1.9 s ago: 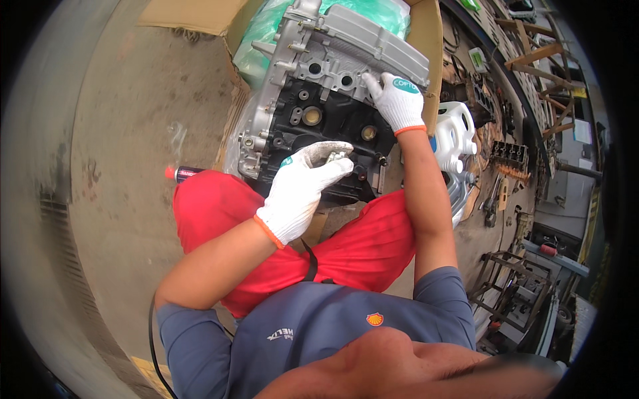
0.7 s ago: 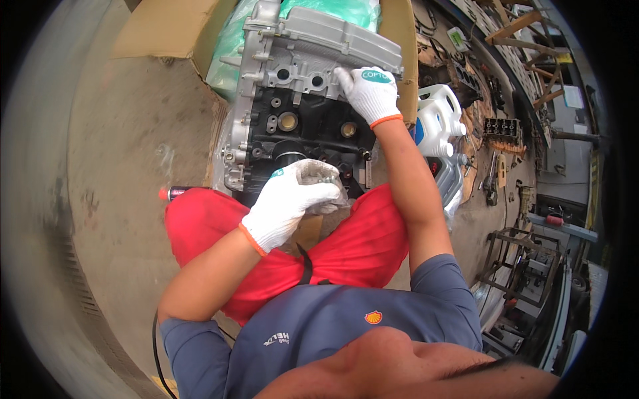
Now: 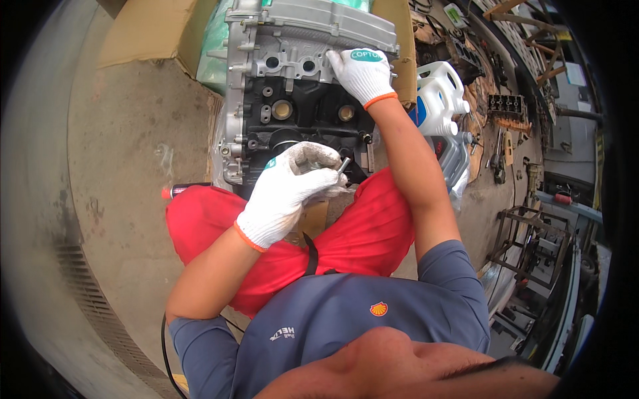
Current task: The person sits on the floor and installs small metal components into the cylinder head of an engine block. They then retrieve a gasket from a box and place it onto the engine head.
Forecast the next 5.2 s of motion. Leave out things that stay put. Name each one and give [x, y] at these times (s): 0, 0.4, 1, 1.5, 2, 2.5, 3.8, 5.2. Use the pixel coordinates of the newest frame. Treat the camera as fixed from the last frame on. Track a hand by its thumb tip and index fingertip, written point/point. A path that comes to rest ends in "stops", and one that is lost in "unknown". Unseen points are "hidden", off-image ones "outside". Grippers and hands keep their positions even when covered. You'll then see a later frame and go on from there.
handful of small metal studs: [337, 171] [336, 167] [331, 164] [328, 160] [323, 160] [298, 156] [305, 163] [303, 147]
single threaded metal stud: [343, 166] [342, 162] [337, 159] [334, 155] [329, 153] [308, 139] hidden hidden
left hand: [332, 171]/[328, 158] [330, 169]/[328, 154] [324, 166]/[322, 151] [321, 160]/[317, 147] [318, 157]/[315, 146] [301, 147]/[291, 135] [303, 146]/[304, 136] [307, 151]/[302, 132]
right hand: [331, 61]/[347, 64] [329, 56]/[347, 62] [328, 59]/[347, 64] [328, 51]/[346, 60] [330, 57]/[344, 62] [321, 148]/[304, 134] [327, 57]/[335, 52] [313, 55]/[330, 51]

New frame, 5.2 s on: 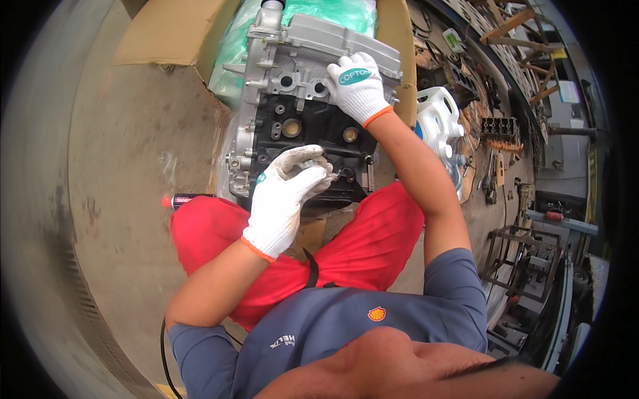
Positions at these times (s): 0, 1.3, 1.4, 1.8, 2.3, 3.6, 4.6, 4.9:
handful of small metal studs: [313, 165] hidden hidden [322, 178] [311, 170] [301, 160] [307, 167] [306, 169]
left hand: [319, 168]/[312, 150] [318, 176]/[314, 161] [322, 179]/[313, 162] [316, 175]/[299, 159] [309, 164]/[297, 153] [313, 163]/[299, 145] [320, 168]/[312, 161] [317, 169]/[311, 162]
right hand: [322, 78]/[338, 74] [321, 79]/[333, 81] [322, 79]/[334, 83] [315, 80]/[331, 79] [326, 79]/[339, 78] [325, 78]/[338, 76] [326, 170]/[323, 159] [324, 168]/[319, 161]

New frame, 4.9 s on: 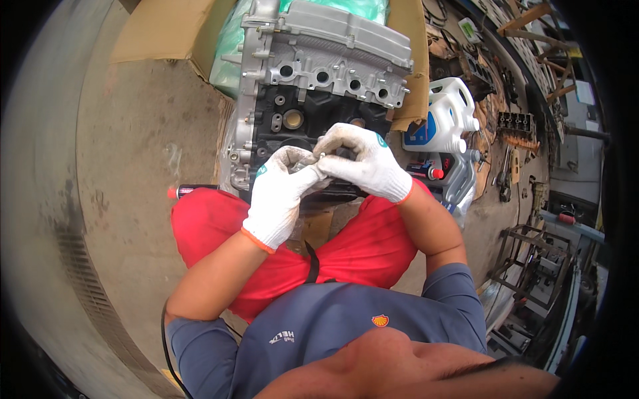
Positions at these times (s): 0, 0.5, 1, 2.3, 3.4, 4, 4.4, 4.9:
handful of small metal studs: [305, 165] [316, 168] [319, 173] [335, 172] [334, 174] [324, 174] [318, 176] [315, 175]
single threaded metal stud: [321, 157] [334, 103] [315, 85] [331, 84] hidden hidden hidden hidden
left hand: [315, 165]/[310, 157] [321, 165]/[320, 149] [323, 182]/[329, 155] [328, 175]/[337, 150] [329, 179]/[338, 155] [325, 179]/[331, 159] [320, 180]/[327, 157] [319, 178]/[324, 155]
right hand: [322, 164]/[318, 157] [338, 105]/[332, 98] [319, 88]/[320, 81] [338, 94]/[330, 84] [318, 85]/[329, 82] [305, 84]/[325, 86] [306, 87]/[327, 82] [312, 89]/[327, 87]

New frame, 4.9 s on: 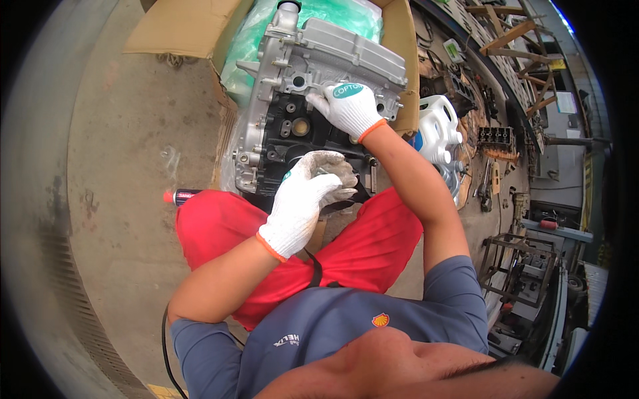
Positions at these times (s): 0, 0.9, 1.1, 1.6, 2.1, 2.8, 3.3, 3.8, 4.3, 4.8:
handful of small metal studs: [329, 174] [320, 173] hidden hidden hidden hidden [309, 166] hidden hidden hidden
left hand: [334, 176]/[337, 157] [324, 179]/[326, 156] [326, 176]/[325, 155] [316, 176]/[318, 154] [316, 172]/[316, 152] [315, 175]/[317, 155] [303, 149]/[307, 144] [349, 194]/[340, 189] [296, 301]/[290, 300] [466, 148]/[421, 134]
right hand: [318, 100]/[331, 99] [311, 98]/[320, 96] [310, 99]/[322, 106] [308, 101]/[312, 106] [307, 103]/[310, 105] [310, 100]/[312, 103] [317, 112]/[325, 115] [348, 200]/[345, 193] [369, 243]/[368, 238] [392, 279]/[385, 278]

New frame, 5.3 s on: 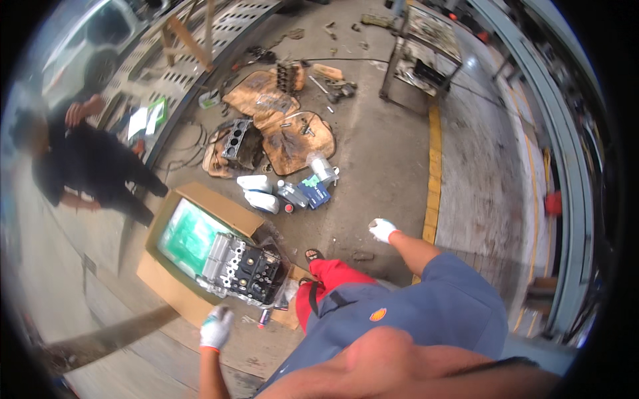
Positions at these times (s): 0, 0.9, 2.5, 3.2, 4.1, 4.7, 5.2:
left hand: [231, 313]/[227, 309] [356, 175]/[354, 177] [318, 129]/[314, 132] [265, 121]/[265, 127] [220, 114]/[223, 121] [176, 119]/[179, 124] [190, 113]/[193, 120]
right hand: [368, 230]/[368, 229] [428, 157]/[428, 156] [350, 62]/[350, 64] [314, 54]/[317, 57] [180, 65]/[183, 67] [165, 95]/[166, 95] [155, 121]/[152, 124]

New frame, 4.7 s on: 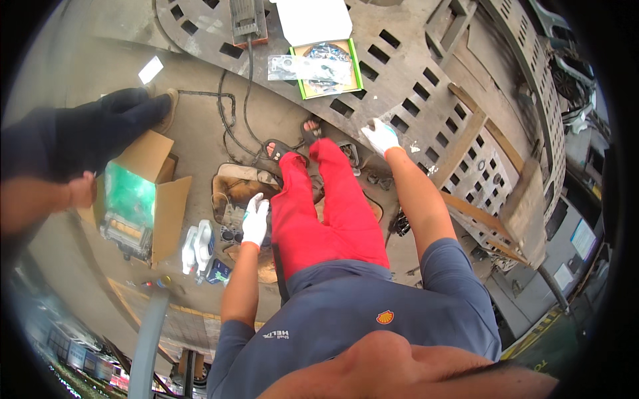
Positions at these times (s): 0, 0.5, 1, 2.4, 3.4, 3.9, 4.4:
gasket in clear plastic bag: [309, 69] [298, 63] [295, 127] [243, 216] [312, 218] [317, 217] [321, 196]
left hand: [264, 204]/[261, 197] [279, 216]/[272, 212] [290, 128]/[289, 115] [239, 186]/[234, 167] [308, 176]/[301, 154] [308, 169]/[304, 147] [318, 161]/[314, 142]
right hand: [362, 129]/[370, 120] [327, 71]/[323, 62] [326, 157]/[311, 152] [248, 161]/[232, 127] [312, 174]/[307, 157] [314, 171]/[308, 154] [315, 149]/[314, 144]

